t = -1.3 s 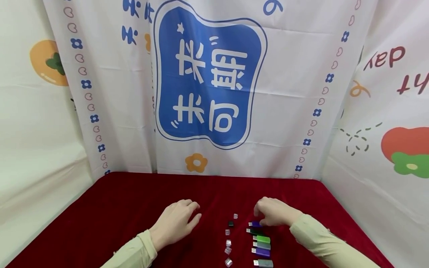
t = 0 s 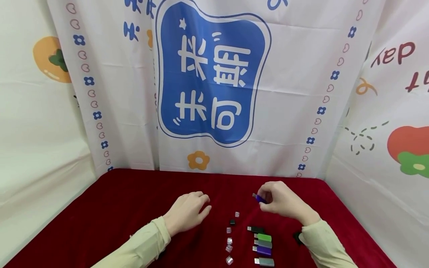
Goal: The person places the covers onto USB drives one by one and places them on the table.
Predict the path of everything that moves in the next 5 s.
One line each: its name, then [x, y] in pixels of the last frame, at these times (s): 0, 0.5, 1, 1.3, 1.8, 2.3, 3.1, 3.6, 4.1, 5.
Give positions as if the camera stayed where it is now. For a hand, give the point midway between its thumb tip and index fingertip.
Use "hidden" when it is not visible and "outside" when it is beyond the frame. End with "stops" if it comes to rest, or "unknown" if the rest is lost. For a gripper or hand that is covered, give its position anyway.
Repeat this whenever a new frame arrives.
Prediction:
purple USB drive: [260, 199] [261, 197] [264, 194] [264, 194] [263, 195] [265, 195] [265, 192] [266, 188] [265, 188] [262, 192]
clear USB cap: [237, 214] [237, 214] [237, 214] [237, 214] hidden hidden hidden [231, 192] [226, 190] [230, 193]
left hand: [204, 205] [213, 201] [226, 205] [230, 212] [231, 216] [232, 216] [233, 206] [227, 193] [222, 192] [227, 193]
right hand: [253, 203] [254, 200] [257, 198] [258, 198] [257, 198] [258, 198] [259, 196] [259, 191] [257, 192] [255, 194]

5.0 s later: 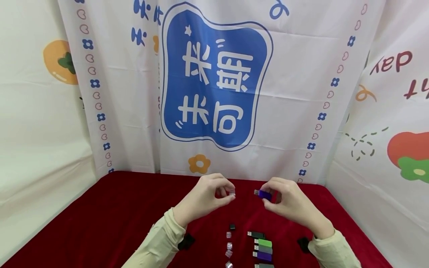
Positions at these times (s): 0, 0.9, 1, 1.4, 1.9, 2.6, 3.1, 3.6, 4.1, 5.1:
purple USB drive: [264, 194] [256, 201] [255, 201] [254, 203] [252, 203] [251, 204] [252, 206] [252, 207] [257, 207] [251, 220]
clear USB cap: [232, 194] [240, 199] [240, 199] [241, 201] [241, 203] [243, 203] [244, 204] [244, 206] [249, 205] [245, 220]
left hand: [228, 195] [236, 202] [236, 203] [237, 204] [237, 206] [237, 207] [238, 208] [235, 211] [229, 208] [226, 206]
right hand: [256, 197] [248, 203] [248, 204] [246, 204] [245, 206] [244, 207] [243, 209] [244, 211] [249, 210] [246, 221]

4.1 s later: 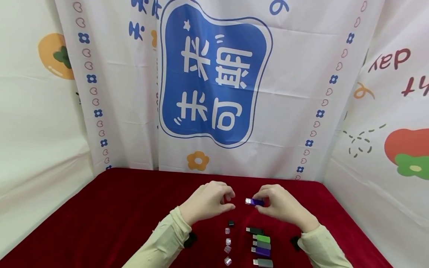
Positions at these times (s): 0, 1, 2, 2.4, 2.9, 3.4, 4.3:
purple USB drive: [256, 203] [249, 216] stops
clear USB cap: [248, 201] [244, 216] stops
black USB drive: [255, 231] [255, 231] [255, 231] [254, 230] [253, 230] [252, 230] [253, 213]
left hand: [228, 204] [225, 202] [218, 209] [218, 208] [217, 210] [217, 210] [220, 215]
right hand: [248, 206] [244, 217] [250, 226] [253, 226] [251, 228] [250, 229] [249, 216]

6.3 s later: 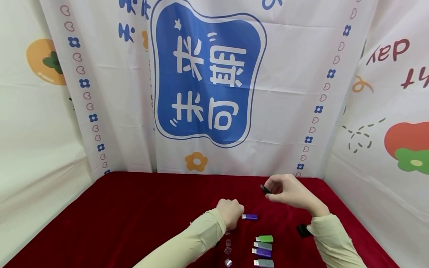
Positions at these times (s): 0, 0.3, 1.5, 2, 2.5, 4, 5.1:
black USB drive: [265, 190] [264, 191] [261, 191] [260, 190] [260, 191] [253, 196] [252, 200]
black USB cap: hidden hidden [235, 201] [232, 191] [229, 190] [238, 194] [237, 197]
left hand: [228, 219] [229, 219] [231, 205] [228, 194] [226, 192] [234, 197] [234, 200]
right hand: [259, 194] [258, 195] [254, 194] [254, 194] [254, 194] [245, 199] [244, 202]

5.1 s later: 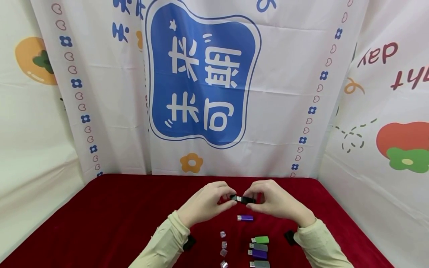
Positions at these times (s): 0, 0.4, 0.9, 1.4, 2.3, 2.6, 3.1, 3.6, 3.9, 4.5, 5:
black USB drive: [247, 200] [247, 201] [247, 201] [247, 202] [246, 203] [246, 203] [246, 205] [246, 207] [245, 208] [248, 214] [246, 222]
black USB cap: [233, 197] [235, 199] [236, 200] [237, 201] [238, 202] [237, 202] [238, 204] [237, 207] [237, 208] [240, 215] [240, 223]
left hand: [230, 201] [231, 201] [232, 202] [232, 203] [231, 205] [231, 206] [231, 207] [230, 210] [230, 211] [227, 206] [227, 207]
right hand: [240, 203] [239, 204] [239, 204] [239, 205] [237, 206] [236, 206] [235, 208] [235, 209] [236, 211] [240, 216] [240, 224]

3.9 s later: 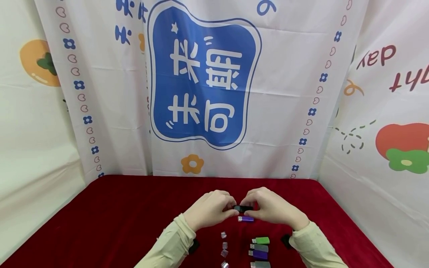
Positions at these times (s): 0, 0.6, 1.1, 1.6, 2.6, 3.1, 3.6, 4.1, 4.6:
black USB drive: [246, 208] [249, 215] [247, 223] stops
black USB cap: [238, 208] [241, 216] [240, 224] stops
green USB drive: [261, 240] [261, 240] [261, 240] [261, 240] [261, 240] [259, 240] [256, 234] [251, 206] [252, 199]
left hand: [230, 212] [228, 206] [228, 207] [228, 209] [225, 212] [224, 213] [222, 213] [219, 211] [216, 223]
right hand: [236, 211] [241, 217] [241, 225] [241, 227] [260, 240] [260, 236] [253, 236] [246, 211] [246, 205]

